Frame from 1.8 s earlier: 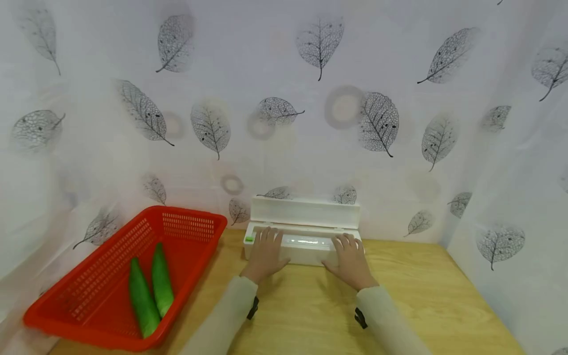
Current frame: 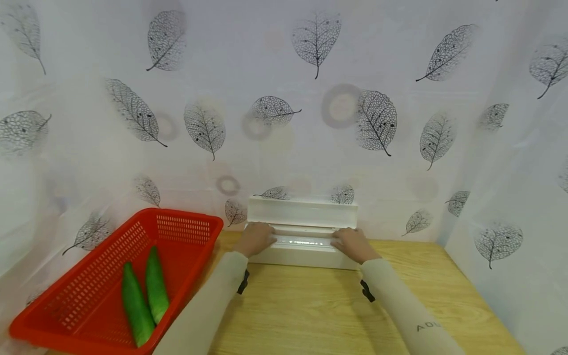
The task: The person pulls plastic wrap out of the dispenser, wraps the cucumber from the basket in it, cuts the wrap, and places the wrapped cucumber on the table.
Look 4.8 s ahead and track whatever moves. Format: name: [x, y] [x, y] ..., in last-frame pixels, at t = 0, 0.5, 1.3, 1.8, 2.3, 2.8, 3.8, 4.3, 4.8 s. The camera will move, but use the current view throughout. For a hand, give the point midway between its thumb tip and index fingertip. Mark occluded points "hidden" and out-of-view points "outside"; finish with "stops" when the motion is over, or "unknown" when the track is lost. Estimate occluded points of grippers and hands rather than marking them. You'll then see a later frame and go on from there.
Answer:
left hand: [277, 239] [264, 238] [262, 232] [262, 229] stops
right hand: [331, 242] [342, 241] [347, 237] [347, 234] [349, 233] [351, 231] [355, 229] stops

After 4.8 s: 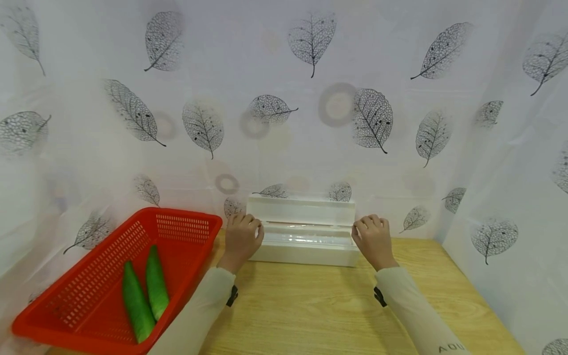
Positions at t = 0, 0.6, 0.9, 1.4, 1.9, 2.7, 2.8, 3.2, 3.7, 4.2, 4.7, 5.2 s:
left hand: [259, 225] [258, 228] [257, 230] [257, 232] [257, 234] [256, 236] [255, 237] [255, 239] [254, 239] [254, 242] [253, 243] [253, 246]
right hand: [355, 227] [358, 228] [359, 229] [360, 232] [361, 234] [364, 236] [364, 237] [364, 237] [365, 239] [366, 240] stops

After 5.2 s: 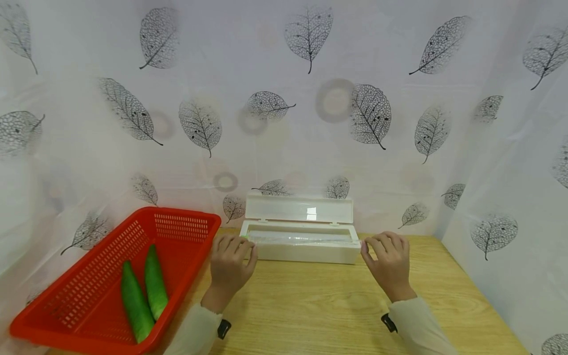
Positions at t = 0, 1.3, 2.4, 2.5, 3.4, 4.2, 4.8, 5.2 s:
clear plastic wrap: [306, 241] [306, 242] [305, 248] [305, 248] [305, 257] [301, 273] [300, 276] [300, 277]
left hand: [251, 245] [249, 247] [249, 253] [249, 253] [247, 272] [247, 309] [246, 307] [244, 313]
right hand: [367, 241] [370, 245] [373, 252] [373, 252] [372, 274] [356, 316] stops

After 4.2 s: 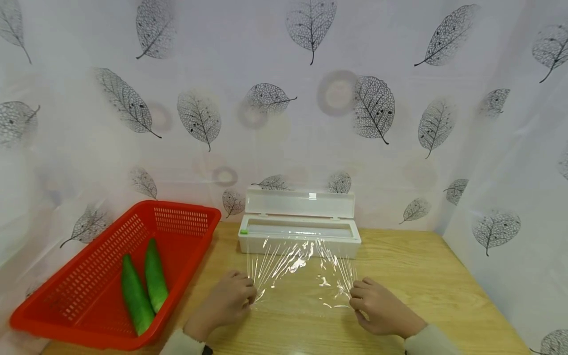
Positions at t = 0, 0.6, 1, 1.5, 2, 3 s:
left hand: [247, 304] [246, 301] [245, 307] [250, 308] [258, 299] [229, 238]
right hand: [356, 311] [355, 313] [355, 314] [350, 313] [346, 305] [352, 234]

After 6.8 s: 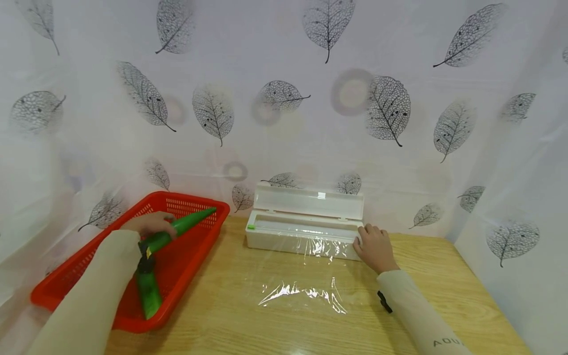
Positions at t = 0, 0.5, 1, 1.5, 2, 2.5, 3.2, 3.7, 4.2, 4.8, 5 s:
green cucumber: [177, 229] [193, 216] [242, 219] [285, 242] [299, 263] [307, 276] [308, 277] [309, 269] [306, 283] stops
left hand: [174, 230] [199, 219] [244, 223] [286, 246] [304, 267] [314, 279] [312, 280] [304, 269] [288, 282] [287, 289] [294, 288]
right hand: [360, 236] [360, 235] [359, 235] [359, 235] [359, 234] [359, 233] [329, 281] [337, 276] [330, 290] [329, 296] [329, 295]

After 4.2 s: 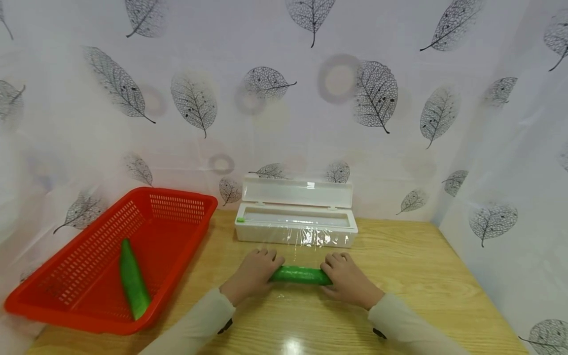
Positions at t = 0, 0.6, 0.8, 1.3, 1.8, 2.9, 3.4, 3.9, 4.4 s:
left hand: [279, 274] [279, 281] [285, 280] [287, 280] stops
right hand: [321, 280] [320, 285] [321, 285] [340, 288] [347, 298] [349, 282] [349, 281] [348, 277] [343, 277]

